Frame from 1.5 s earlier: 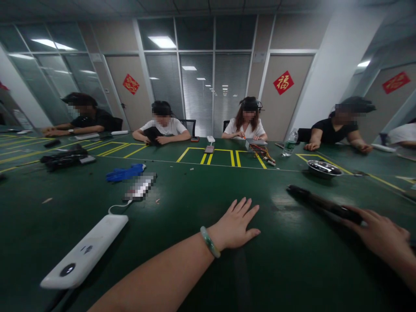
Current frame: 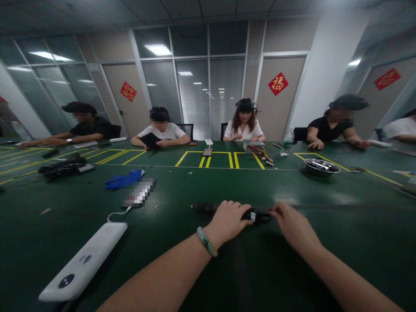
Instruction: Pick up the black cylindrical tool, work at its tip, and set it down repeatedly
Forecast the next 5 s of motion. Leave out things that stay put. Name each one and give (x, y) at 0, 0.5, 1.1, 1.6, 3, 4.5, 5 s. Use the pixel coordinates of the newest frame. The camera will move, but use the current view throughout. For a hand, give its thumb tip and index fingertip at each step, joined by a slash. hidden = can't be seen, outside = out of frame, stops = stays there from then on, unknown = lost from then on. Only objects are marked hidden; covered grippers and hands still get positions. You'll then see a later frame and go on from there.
black cylindrical electric screwdriver with cord: (228, 211) (228, 212) (226, 214) (233, 214) (231, 214) (264, 210) (383, 221)
left hand: (255, 224)/(251, 208) (256, 227)/(256, 208) (251, 227)/(251, 214) (255, 227)/(257, 218) (256, 225)/(257, 219) (255, 222)/(254, 202) (256, 229)/(252, 208)
right hand: (274, 213)/(274, 214) (276, 231)/(275, 228) (269, 222)/(267, 224) (267, 222)/(267, 224) (263, 223)/(262, 222) (307, 215)/(304, 214) unknown

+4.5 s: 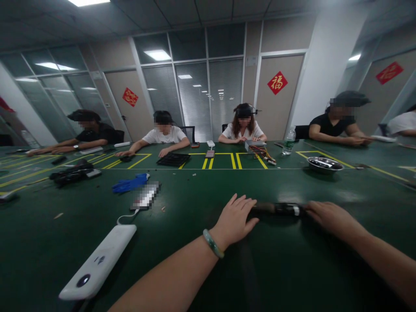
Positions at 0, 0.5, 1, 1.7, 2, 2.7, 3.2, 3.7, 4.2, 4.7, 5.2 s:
black cylindrical electric screwdriver with cord: (268, 209) (384, 215) (384, 215) (384, 215) (374, 211) (362, 207) (247, 215) (247, 214) (239, 215) (228, 216) (230, 216)
left hand: (259, 220)/(258, 201) (261, 227)/(255, 207) (261, 231)/(258, 210) (263, 244)/(268, 220) (267, 240)/(269, 218) (270, 241)/(270, 217) (273, 232)/(272, 205) (267, 229)/(269, 210) (254, 228)/(260, 211) (249, 228)/(252, 209) (259, 223)/(259, 218)

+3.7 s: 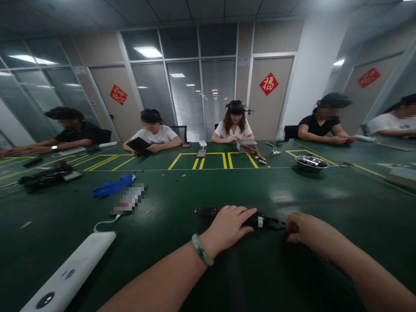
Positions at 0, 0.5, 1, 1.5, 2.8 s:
black cylindrical electric screwdriver with cord: (233, 217) (225, 218) (212, 219) (215, 219) (216, 219)
left hand: (256, 231)/(258, 210) (243, 229)/(249, 212) (238, 230)/(241, 209) (249, 225)/(249, 219) (249, 224)/(248, 221)
right hand: (292, 239)/(290, 233) (298, 255)/(294, 249) (265, 229)/(264, 228) (268, 225)/(265, 226) (258, 222)/(253, 220)

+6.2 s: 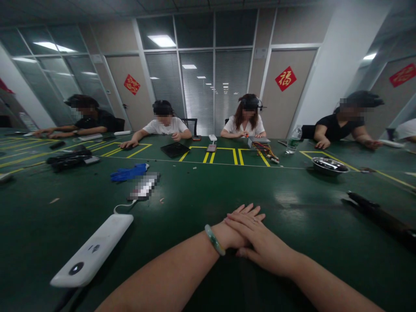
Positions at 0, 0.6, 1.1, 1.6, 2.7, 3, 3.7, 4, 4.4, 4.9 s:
black cylindrical electric screwdriver with cord: (391, 225) (391, 225) (374, 219) (364, 216) (249, 212) (232, 211) stops
right hand: (241, 255)/(227, 221) (281, 209)/(279, 189) unknown

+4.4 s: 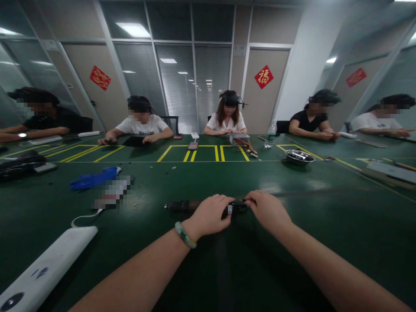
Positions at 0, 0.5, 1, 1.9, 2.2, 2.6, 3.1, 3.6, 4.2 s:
left hand: (232, 215)/(236, 202) (235, 217)/(239, 204) (232, 219)/(230, 212) (232, 217)/(232, 214) (232, 218)/(232, 214) (232, 217)/(232, 215) (232, 217)/(231, 214) stops
right hand: (248, 200)/(245, 202) (251, 206)/(250, 208) (247, 215)/(246, 217) (243, 215)/(242, 217) (242, 215)/(242, 216) (240, 215)/(241, 217) (241, 215)/(240, 216) (241, 214)/(240, 216) (239, 211)/(238, 214)

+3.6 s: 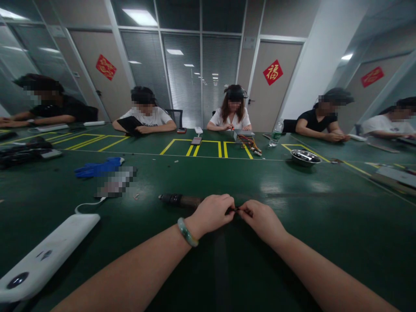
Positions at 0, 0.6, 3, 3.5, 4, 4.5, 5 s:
black cylindrical electric screwdriver with cord: (198, 204) (197, 204) (377, 215) (372, 212) (369, 210) (242, 194) (194, 201)
left hand: (233, 214)/(232, 211) (232, 214)/(234, 208) (236, 233)/(245, 208) unknown
right hand: (242, 212)/(241, 213) (240, 209)/(239, 212) (212, 228)/(202, 208) unknown

